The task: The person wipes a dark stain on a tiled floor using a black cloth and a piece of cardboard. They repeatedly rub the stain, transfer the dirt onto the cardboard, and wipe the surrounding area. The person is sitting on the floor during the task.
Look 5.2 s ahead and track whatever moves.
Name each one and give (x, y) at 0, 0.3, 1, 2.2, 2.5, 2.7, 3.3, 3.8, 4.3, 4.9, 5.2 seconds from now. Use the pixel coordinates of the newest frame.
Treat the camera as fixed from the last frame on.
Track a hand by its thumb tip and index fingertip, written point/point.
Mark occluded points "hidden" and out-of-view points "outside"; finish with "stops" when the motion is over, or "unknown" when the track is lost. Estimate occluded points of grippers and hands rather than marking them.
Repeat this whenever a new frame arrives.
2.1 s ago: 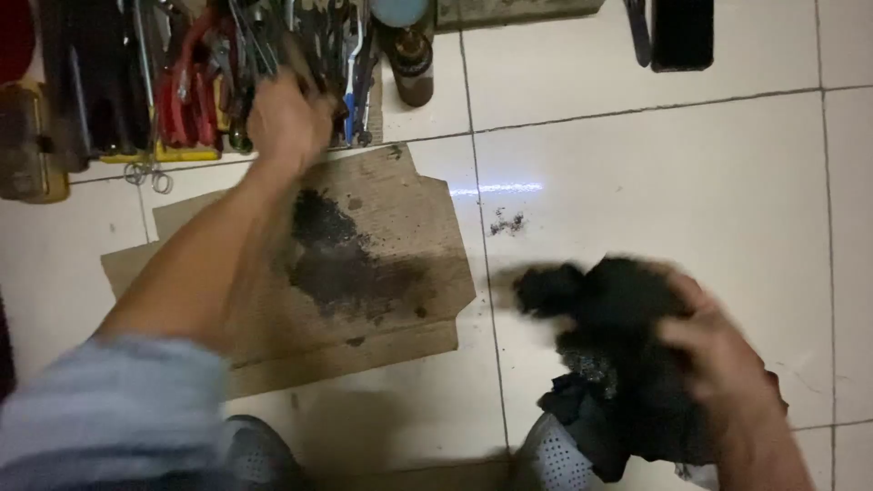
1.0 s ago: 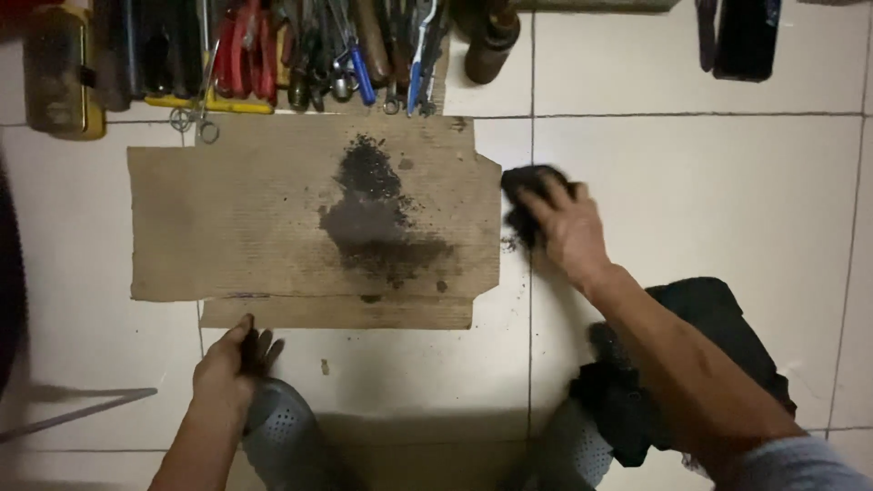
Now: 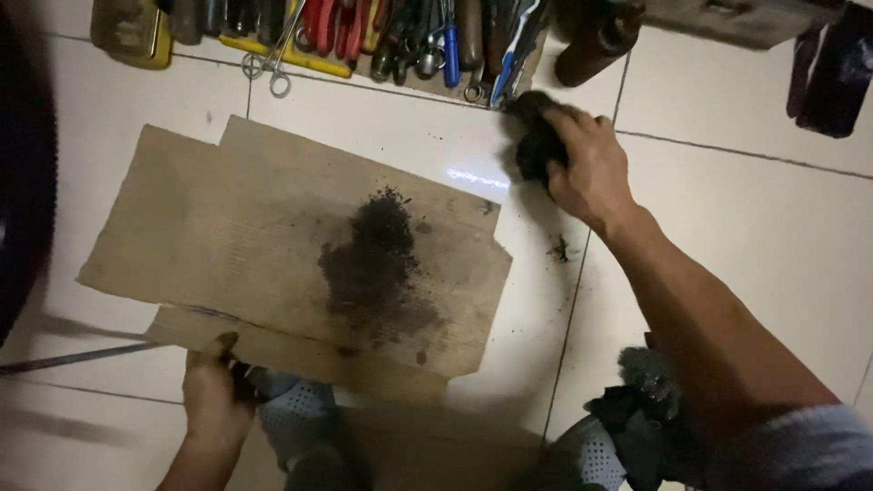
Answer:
stained cardboard sheet: (300, 259) (318, 241) (277, 289) (270, 298) (287, 294) (291, 293) (287, 289) (272, 272) (252, 267) (198, 232) (173, 241)
small black cloth: (536, 136) (486, 182) (458, 144) (429, 244) (445, 268) (447, 269) (456, 270) (458, 305) (441, 310) (332, 336) (296, 371)
left hand: (234, 334)/(227, 325) (266, 316)/(265, 313) (247, 373)/(245, 368) (234, 373)/(237, 367) (252, 377)/(251, 368) (252, 374)/(252, 367) (255, 372)/(254, 364) (214, 366)/(175, 348) (204, 307)/(165, 330) (124, 219)/(113, 230) (138, 238)/(121, 248)
right hand: (563, 169)/(545, 110) (510, 215)/(485, 167) (482, 179)/(455, 129) (396, 242)/(403, 210) (426, 277)/(450, 227) (421, 275)/(456, 229) (437, 274)/(452, 242) (457, 305)/(450, 271) (435, 313)/(430, 281) (318, 333)/(327, 306) (286, 364)/(296, 345)

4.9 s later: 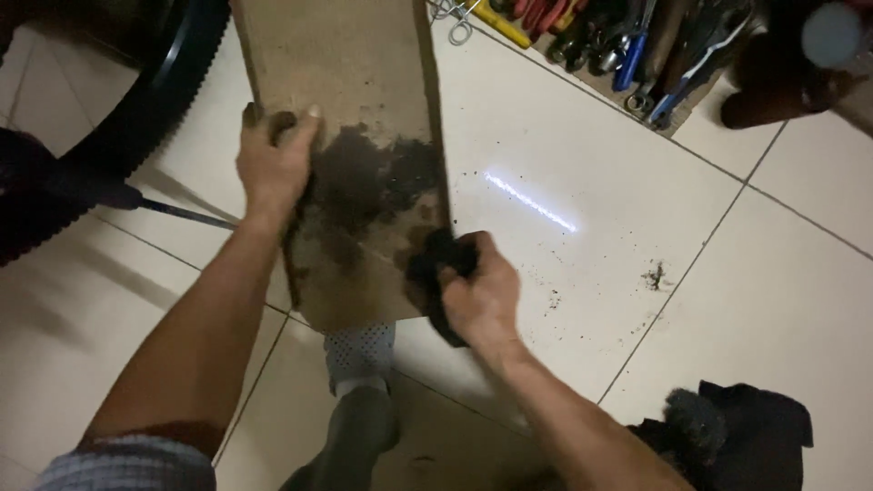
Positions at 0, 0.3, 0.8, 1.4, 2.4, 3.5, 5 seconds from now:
stained cardboard sheet: (355, 143) (330, 143) (311, 119) (307, 126) (304, 145) (329, 163) (380, 169)
small black cloth: (442, 281) (392, 302) (395, 311) (423, 102) (561, 202) (410, 252) (608, 366)
left hand: (322, 106)/(287, 113) (332, 128)/(288, 133) (399, 200)/(378, 205) (397, 181)/(386, 195) (386, 202)/(369, 220) (403, 212)/(389, 204) (446, 213)/(433, 210)
right hand: (445, 272)/(457, 252) (398, 292)/(410, 278) (395, 308)/(407, 279) (413, 126)/(421, 95) (559, 232)/(567, 203) (411, 284)/(400, 257) (582, 375)/(626, 372)

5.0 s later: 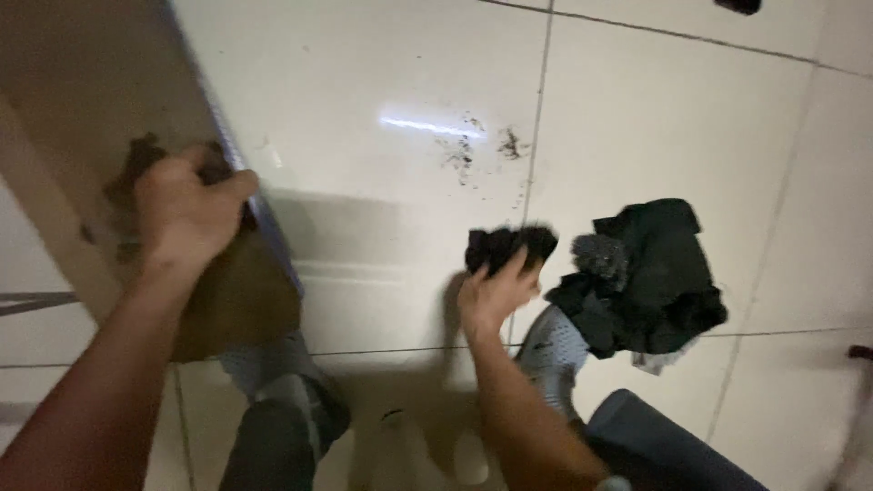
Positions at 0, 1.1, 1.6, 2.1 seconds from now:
stained cardboard sheet: (130, 164) (135, 208) (181, 182) (218, 146)
small black cloth: (507, 251) (380, 246) (457, 222) (553, 224)
left hand: (249, 178)/(235, 182) (256, 180)/(233, 190) (299, 171)/(272, 160) (331, 134)/(292, 114)
right hand: (489, 270)/(524, 248) (370, 267)/(369, 233) (470, 238)/(460, 228) (557, 252)/(567, 220)

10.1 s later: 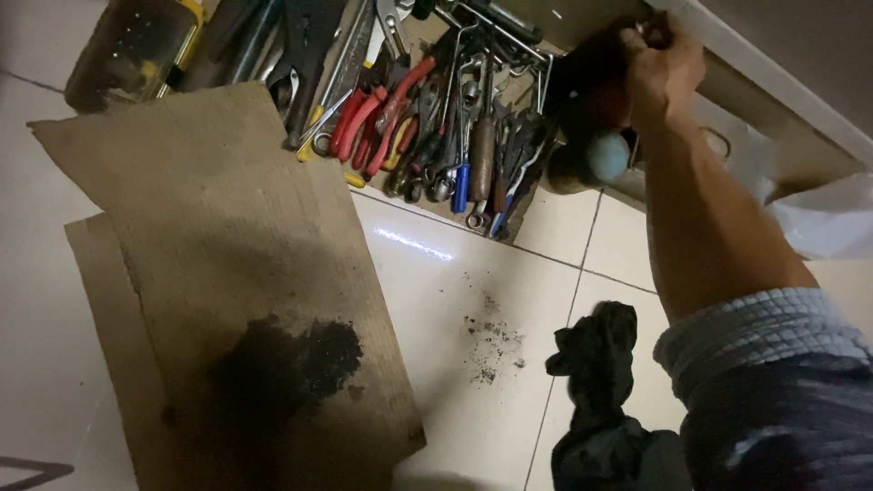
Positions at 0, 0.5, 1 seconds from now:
right hand: (628, 31)/(647, 21) (631, 25)/(676, 19) (569, 332)/(608, 290)

